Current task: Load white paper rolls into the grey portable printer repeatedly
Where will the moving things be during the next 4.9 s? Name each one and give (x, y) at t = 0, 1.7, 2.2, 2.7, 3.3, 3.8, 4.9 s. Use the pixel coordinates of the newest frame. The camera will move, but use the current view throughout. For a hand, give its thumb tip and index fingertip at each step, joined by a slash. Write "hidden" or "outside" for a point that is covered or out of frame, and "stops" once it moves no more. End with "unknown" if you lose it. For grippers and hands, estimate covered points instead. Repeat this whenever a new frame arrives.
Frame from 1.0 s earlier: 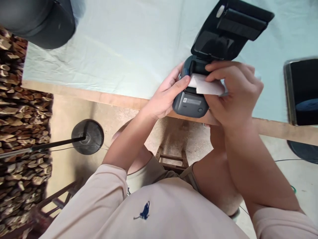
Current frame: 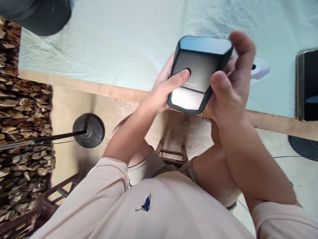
grey portable printer: (198, 74) (204, 87) (200, 80) (197, 75) (197, 72) (197, 77) (203, 77)
white paper roll with wide black core: (187, 99) (211, 87) (246, 81) (292, 73) stops
white paper roll with narrow core: (259, 69) (259, 69) (259, 69) (259, 69) (248, 64) (235, 57) (205, 78)
left hand: (189, 67)/(196, 42) (200, 70)/(212, 55) unknown
right hand: (211, 79)/(223, 38) (206, 94)/(212, 76) unknown

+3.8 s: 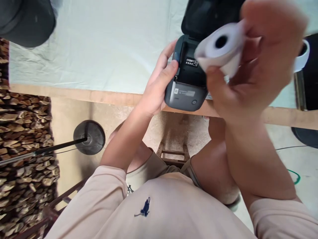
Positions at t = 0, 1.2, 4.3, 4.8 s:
grey portable printer: (189, 74) (194, 74) (194, 68) (191, 66)
white paper roll with narrow core: (220, 49) (196, 75) (189, 91) (187, 88)
left hand: (156, 46)/(171, 42) (183, 87)/(176, 40) (187, 62)/(193, 45) (183, 54)/(189, 46)
right hand: (217, 68)/(228, 3) (231, 54)/(258, 8) (305, 83)/outside (244, 92)/(236, 84)

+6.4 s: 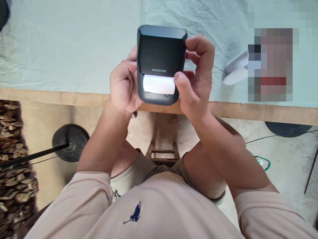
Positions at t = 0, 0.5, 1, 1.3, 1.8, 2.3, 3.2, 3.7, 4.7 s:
grey portable printer: (160, 65) (163, 70) (164, 78) (161, 78) (159, 69) (159, 69) (159, 69) (160, 69) (158, 72)
white paper roll with wide black core: (240, 65) (240, 65) (240, 65) (240, 65) (240, 65) (249, 58) (243, 44) (233, 49) (164, 33)
white paper roll with narrow core: (159, 84) (162, 63) (169, 72) (169, 52) (181, 53) (192, 54) (192, 54) (192, 54) hidden
left hand: (140, 66)/(141, 61) (141, 49)/(164, 51) (153, 58)/(162, 43) (149, 55)/(158, 45) (139, 50)/(157, 40) (139, 49)/(153, 46) (141, 52)/(162, 49) (141, 54)/(153, 45) (142, 53)/(156, 49)
right hand: (180, 79)/(185, 46) (202, 7)/outside (176, 83)/(166, 57) (185, 66)/(176, 34) unknown

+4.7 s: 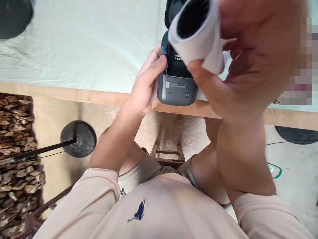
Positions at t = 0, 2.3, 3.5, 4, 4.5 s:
grey portable printer: (179, 72) (178, 71) (185, 87) (181, 74) (181, 73)
white paper roll with wide black core: (198, 32) (171, 90) (187, 87) (298, 36) (254, 57)
left hand: (165, 52)/(181, 48) (150, 53)/(165, 60) (179, 73)/(192, 57) (165, 53)/(182, 62) (163, 54)/(180, 55)

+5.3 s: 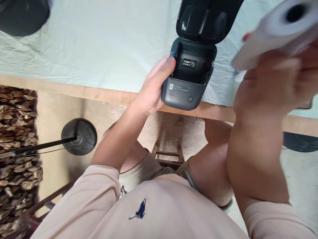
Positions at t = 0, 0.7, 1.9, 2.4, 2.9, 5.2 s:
grey portable printer: (188, 74) (187, 74) (188, 70) (183, 69) (190, 73) (186, 68)
white paper roll with narrow core: (276, 32) (189, 71) (185, 85) (175, 81) (194, 67) (219, 46)
left hand: (176, 56)/(191, 60) (178, 63)/(188, 59) (166, 48)/(192, 51) (160, 51)/(180, 53) (177, 56)/(197, 47) (170, 52)/(189, 44)
right hand: (267, 44)/outside (187, 83)/(190, 83) (203, 58)/(210, 26) (187, 82)/(214, 11) (225, 34)/(218, 28) unknown

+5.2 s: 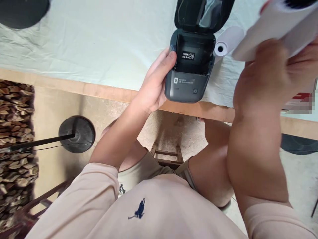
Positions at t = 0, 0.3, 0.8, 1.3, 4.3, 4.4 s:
grey portable printer: (190, 66) (189, 73) (191, 68) (196, 72) stops
white paper roll with wide black core: hidden (206, 60) (192, 67) (197, 74) (270, 60) (267, 63)
left hand: (175, 50)/(194, 42) (182, 58)/(199, 47) (185, 56)/(193, 47) (187, 87)/(199, 51) (181, 55)/(198, 54) (181, 55)/(196, 61)

